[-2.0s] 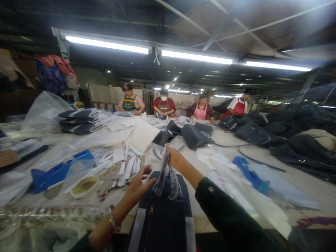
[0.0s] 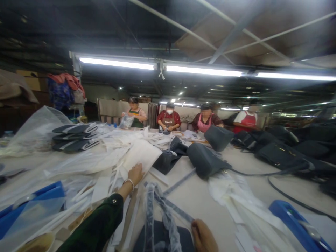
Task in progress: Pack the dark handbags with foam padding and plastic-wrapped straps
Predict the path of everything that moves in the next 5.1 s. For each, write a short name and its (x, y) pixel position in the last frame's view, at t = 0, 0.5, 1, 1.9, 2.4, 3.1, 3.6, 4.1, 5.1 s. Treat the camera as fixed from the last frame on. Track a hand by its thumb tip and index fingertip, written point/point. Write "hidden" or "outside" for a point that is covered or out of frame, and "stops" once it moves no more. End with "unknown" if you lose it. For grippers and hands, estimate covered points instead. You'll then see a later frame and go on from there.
dark handbag: (165, 239) (165, 239) (165, 239) outside outside hidden outside stops
white foam sheet: (142, 157) (144, 148) hidden outside hidden hidden outside outside hidden
plastic-wrapped strap: (168, 213) (168, 213) (168, 213) (168, 213) (168, 213) (168, 213) (168, 213) (171, 231) outside
left hand: (144, 172)/(142, 168) (135, 152)/(137, 153) outside unknown
right hand: (195, 228)/(192, 229) (195, 228)/(192, 229) (240, 234)/(216, 236) outside outside outside outside (151, 191)/(153, 193) outside

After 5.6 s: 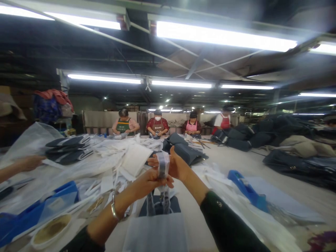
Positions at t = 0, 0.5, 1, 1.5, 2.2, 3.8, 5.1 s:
plastic-wrapped strap: (163, 168) (149, 189) (158, 213) (160, 187) (165, 199) (163, 204) (162, 246)
left hand: (168, 180)/(173, 182) (156, 170)/(160, 174) (162, 208)/(166, 213) (160, 191)/(166, 189) (163, 203)/(168, 201) (161, 207)/(168, 205) outside/(172, 251)
right hand: (167, 146)/(155, 157) (155, 164)/(148, 166) (168, 179)/(160, 174) (172, 207)/(165, 223) (170, 215)/(163, 214) (166, 229)/(169, 241) outside

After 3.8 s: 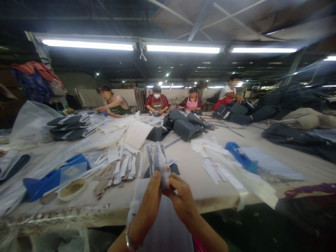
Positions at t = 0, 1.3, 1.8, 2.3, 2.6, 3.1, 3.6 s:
plastic-wrapped strap: (162, 168) (162, 197) (165, 202) (164, 200) (165, 201) (166, 202) (168, 200)
left hand: (161, 170)/(167, 169) (163, 205)/(172, 201) unknown
right hand: (166, 187)/(168, 195) (166, 227)/(157, 224) (161, 238)/(157, 209) (162, 225)/(157, 199) (167, 223)/(155, 206) (163, 221)/(158, 200) (171, 216)/(162, 213)

